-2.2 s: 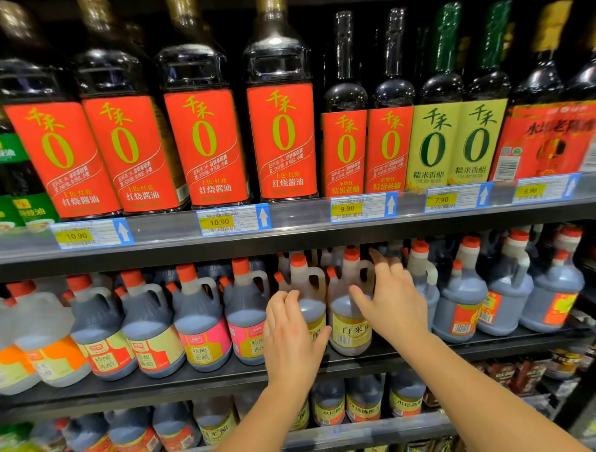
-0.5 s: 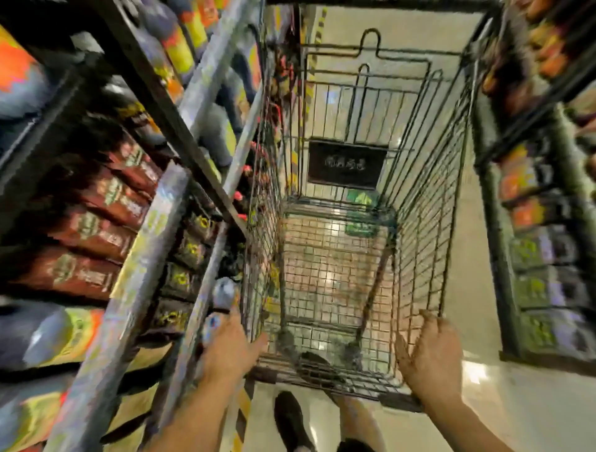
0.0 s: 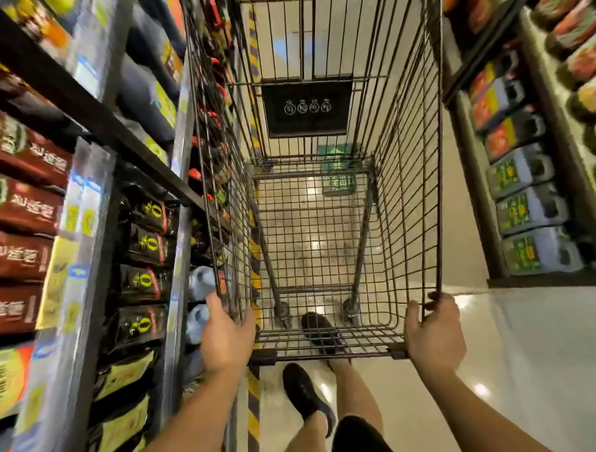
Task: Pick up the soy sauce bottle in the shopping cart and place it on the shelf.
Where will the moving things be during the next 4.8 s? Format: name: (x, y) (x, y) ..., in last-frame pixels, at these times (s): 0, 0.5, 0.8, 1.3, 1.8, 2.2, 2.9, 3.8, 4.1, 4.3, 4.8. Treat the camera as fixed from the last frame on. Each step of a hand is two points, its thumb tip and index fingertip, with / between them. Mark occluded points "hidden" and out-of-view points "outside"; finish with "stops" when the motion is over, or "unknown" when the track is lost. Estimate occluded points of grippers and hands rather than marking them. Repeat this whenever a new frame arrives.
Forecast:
black wire shopping cart: (315, 196) (317, 135) (321, 88) (319, 33) (308, 6) outside outside hidden hidden hidden hidden
left hand: (249, 308)/(226, 304) (254, 235)/(232, 228) (262, 179)/(238, 170) (264, 117)/(240, 107) (256, 81)/(232, 71) (256, 76)/(235, 65) outside unknown
right hand: (413, 300)/(431, 298) (409, 228)/(423, 226) (407, 170)/(418, 168) (396, 105)/(409, 103) (383, 72)/(397, 74) (381, 66)/(396, 67) outside unknown

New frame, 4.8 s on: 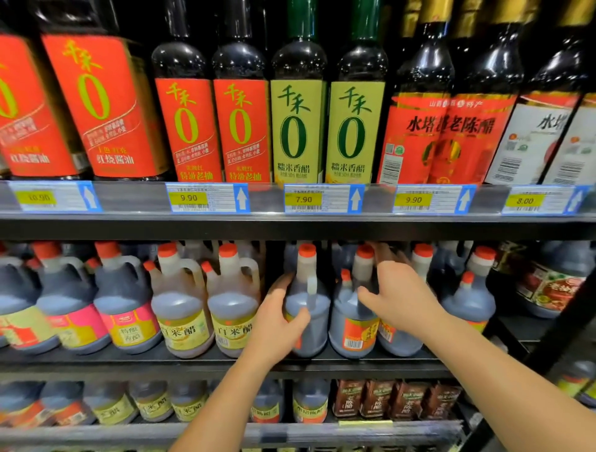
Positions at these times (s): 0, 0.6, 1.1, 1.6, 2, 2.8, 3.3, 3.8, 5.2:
dark vinegar jug with orange label: (353, 312) (353, 311) (353, 310) (353, 311) (354, 311) (384, 303) stops
dark vinegar jug with orange label: (410, 312) (410, 312) (410, 312) (410, 312) (410, 312) (414, 316) (416, 311) (421, 309) (416, 307)
left hand: (306, 303)/(290, 270) (314, 307)/(297, 288) (322, 307)/(289, 291) (328, 304)/(290, 292) (328, 306)/(290, 296) (384, 320)/(354, 289) (381, 316)/(346, 286) (378, 316)/(346, 286) (377, 319)/(343, 288)
right hand: (358, 284)/(378, 288) (358, 280)/(371, 261) (352, 284)/(369, 271) (361, 315)/(383, 290) (360, 305)/(385, 265) (412, 285)/(440, 271) (410, 272)/(431, 262) (431, 275)/(450, 278) (421, 272)/(429, 273)

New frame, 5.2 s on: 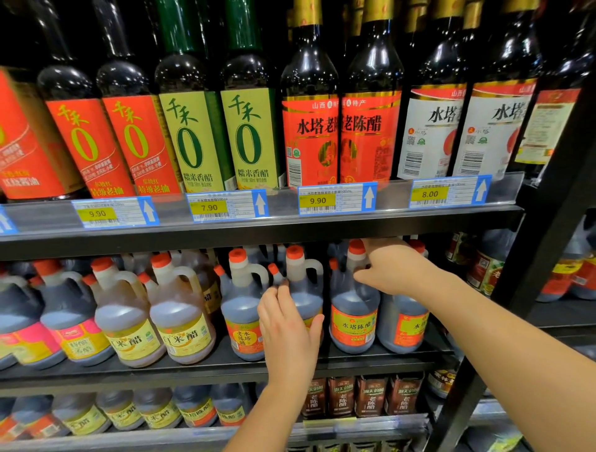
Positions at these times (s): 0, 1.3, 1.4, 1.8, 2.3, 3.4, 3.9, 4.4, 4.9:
dark vinegar jug with orange label: (404, 312) (405, 305) (404, 305) (406, 305) (407, 303) (417, 305) hidden hidden hidden
left hand: (318, 318)/(284, 289) (376, 317)/(345, 286) (374, 315)/(345, 287) (373, 315)/(345, 287) (374, 316)/(345, 287) (519, 408)/(493, 361) outside outside outside
right hand: (356, 269)/(367, 269) (408, 293)/(414, 256) (407, 295)/(413, 259) (401, 291)/(427, 273) (397, 288)/(431, 274) (565, 353)/(594, 331) outside outside outside

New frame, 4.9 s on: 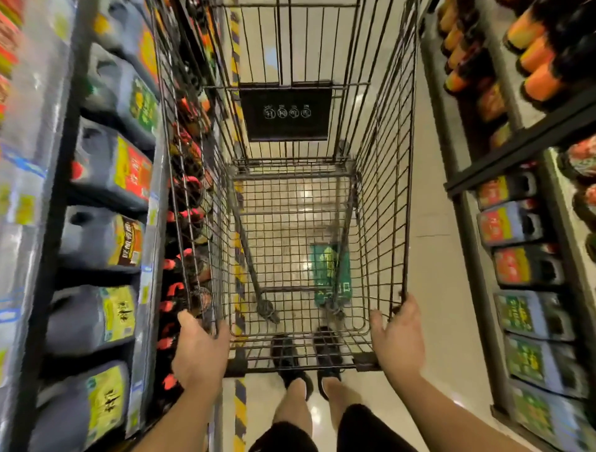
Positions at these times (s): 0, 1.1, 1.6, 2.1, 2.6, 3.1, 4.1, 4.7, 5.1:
black wire shopping cart: (296, 200) (280, 57) (279, 15) outside outside outside hidden hidden hidden
left hand: (222, 322)/(198, 327) (230, 151)/(209, 151) (231, 112)/(209, 110) (217, 89)/(193, 81) outside unknown
right hand: (375, 310)/(405, 295) (363, 142)/(384, 137) (361, 100)/(378, 96) (350, 65)/(374, 53) outside unknown

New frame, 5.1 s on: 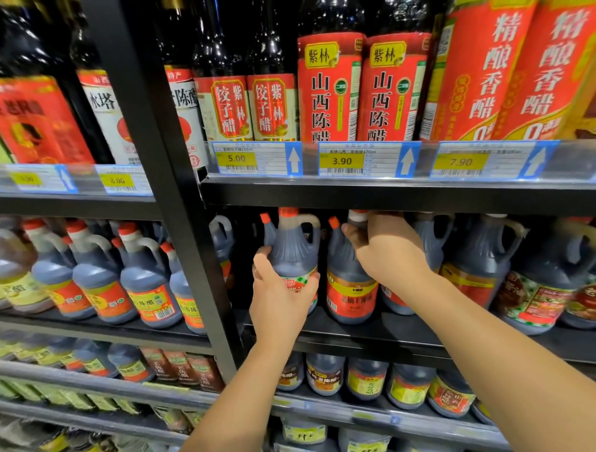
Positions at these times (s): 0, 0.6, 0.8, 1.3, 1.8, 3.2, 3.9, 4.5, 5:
soy sauce jug with yellow and red label: (419, 261) (419, 261) (419, 261) (419, 261) (416, 271) (422, 286) (437, 277) stops
soy sauce jug with yellow and red label: (473, 267) (473, 267) (473, 267) (473, 267) (473, 267) (473, 267) (473, 267) (475, 280) (475, 281)
left hand: (317, 272)/(273, 252) (317, 273)/(271, 249) (319, 274)/(271, 248) (347, 275)/(301, 247) (389, 278)/(344, 252) (377, 279)/(340, 249) (413, 283)/(372, 245) (459, 295)/(415, 259) (448, 294)/(411, 264)
right hand: (345, 221)/(360, 226) (345, 225)/(364, 219) (344, 225)/(363, 218) (397, 241)/(430, 262) (405, 215)/(414, 213) (418, 226)/(435, 216) (475, 242)/(506, 254) (472, 206)/(485, 197) (485, 205)/(501, 198)

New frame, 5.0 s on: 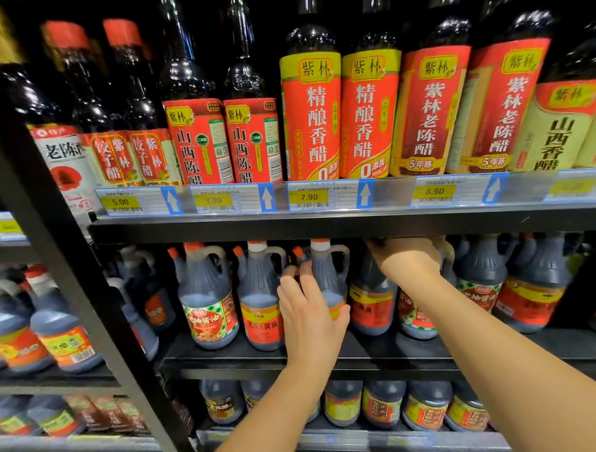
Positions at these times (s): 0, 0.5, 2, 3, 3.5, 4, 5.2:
soy sauce jug with yellow and red label: (372, 294) (374, 296) (392, 291) stops
soy sauce jug with green and red picture label: (419, 306) (419, 306) (436, 299) (439, 295) (444, 299) (444, 301) (444, 295)
left hand: (346, 308)/(311, 284) (346, 312)/(307, 275) (405, 314)/(368, 271) (399, 314)/(367, 271) (398, 314)/(369, 273) (398, 314)/(367, 272) (455, 324)/(421, 282)
right hand: (367, 227)/(386, 219) (373, 237)/(390, 237) (436, 256)/(463, 274) (434, 243)/(435, 227) (437, 250)/(440, 238) (440, 247)/(435, 233) (469, 232)/(470, 225)

